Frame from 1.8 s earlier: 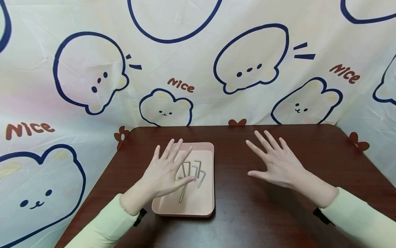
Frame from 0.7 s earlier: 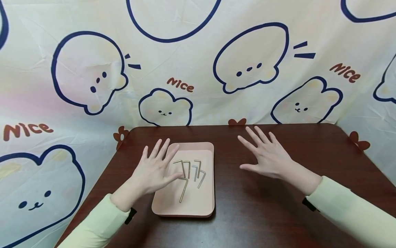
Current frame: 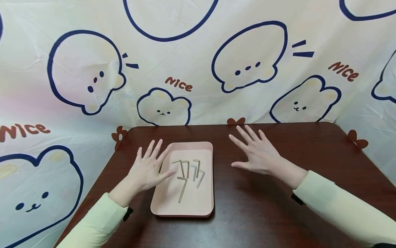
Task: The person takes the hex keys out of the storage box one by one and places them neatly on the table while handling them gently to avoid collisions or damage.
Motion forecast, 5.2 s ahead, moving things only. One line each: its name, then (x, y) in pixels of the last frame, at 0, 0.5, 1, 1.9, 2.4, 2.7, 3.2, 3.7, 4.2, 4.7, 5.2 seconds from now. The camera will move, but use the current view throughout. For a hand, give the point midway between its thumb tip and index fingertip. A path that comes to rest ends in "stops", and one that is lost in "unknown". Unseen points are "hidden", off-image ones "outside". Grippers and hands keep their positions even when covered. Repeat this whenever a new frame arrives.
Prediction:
right hand: (227, 150) (222, 151) (220, 152) (212, 152) (212, 151) (211, 151) (206, 150) (200, 158) (193, 159) stops

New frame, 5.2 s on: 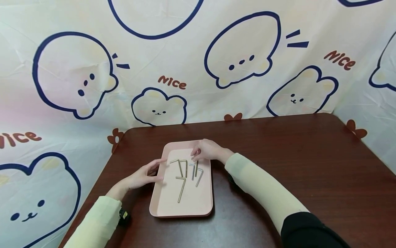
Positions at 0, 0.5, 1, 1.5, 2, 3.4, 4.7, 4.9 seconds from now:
gold hex key: (197, 167) (198, 167) (201, 167) (201, 167) (200, 164) (222, 150) (230, 158) (231, 159)
right hand: (188, 159) (189, 161) (190, 162) (190, 160) (188, 155) (211, 142) (219, 150) (220, 151)

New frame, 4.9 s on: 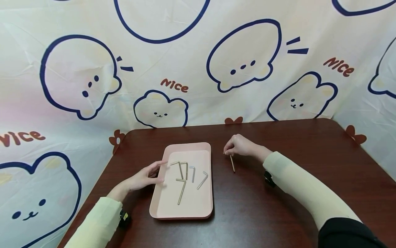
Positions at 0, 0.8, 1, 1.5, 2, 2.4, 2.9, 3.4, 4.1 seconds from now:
right hand: (221, 154) (222, 157) (222, 158) (222, 158) (222, 158) (221, 157) (219, 149) (210, 145) (195, 148)

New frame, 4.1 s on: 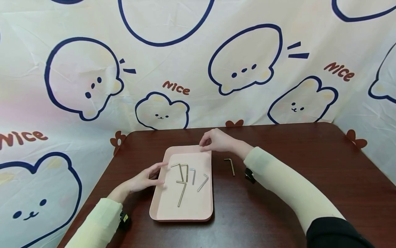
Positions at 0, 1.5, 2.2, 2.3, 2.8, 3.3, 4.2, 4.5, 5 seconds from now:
short silver hex key: (194, 176) (194, 176) (194, 177) (194, 177) (198, 176) (197, 175) (200, 166) (203, 163) (211, 159)
right hand: (196, 149) (184, 165) (187, 172) (187, 172) (188, 172) (188, 167) (189, 159) (191, 157) (199, 154)

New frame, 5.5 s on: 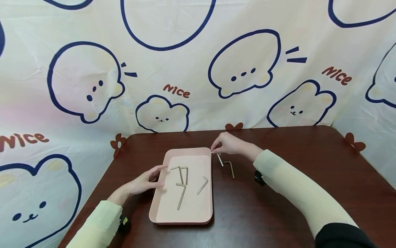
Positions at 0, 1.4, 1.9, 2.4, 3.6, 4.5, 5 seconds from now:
short silver hex key: (219, 158) (241, 156) (243, 158) (245, 161) (241, 167) stops
right hand: (208, 153) (229, 150) (232, 151) (234, 154) (231, 161) (231, 160) (228, 154)

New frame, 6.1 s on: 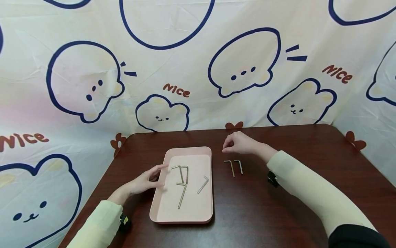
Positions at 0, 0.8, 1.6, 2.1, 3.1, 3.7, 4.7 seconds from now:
silver hex key: (204, 185) (204, 185) (204, 185) (204, 185) (196, 186) (197, 189) (202, 190)
right hand: (219, 152) (204, 156) (195, 171) (196, 183) (193, 178) (193, 182) (193, 181)

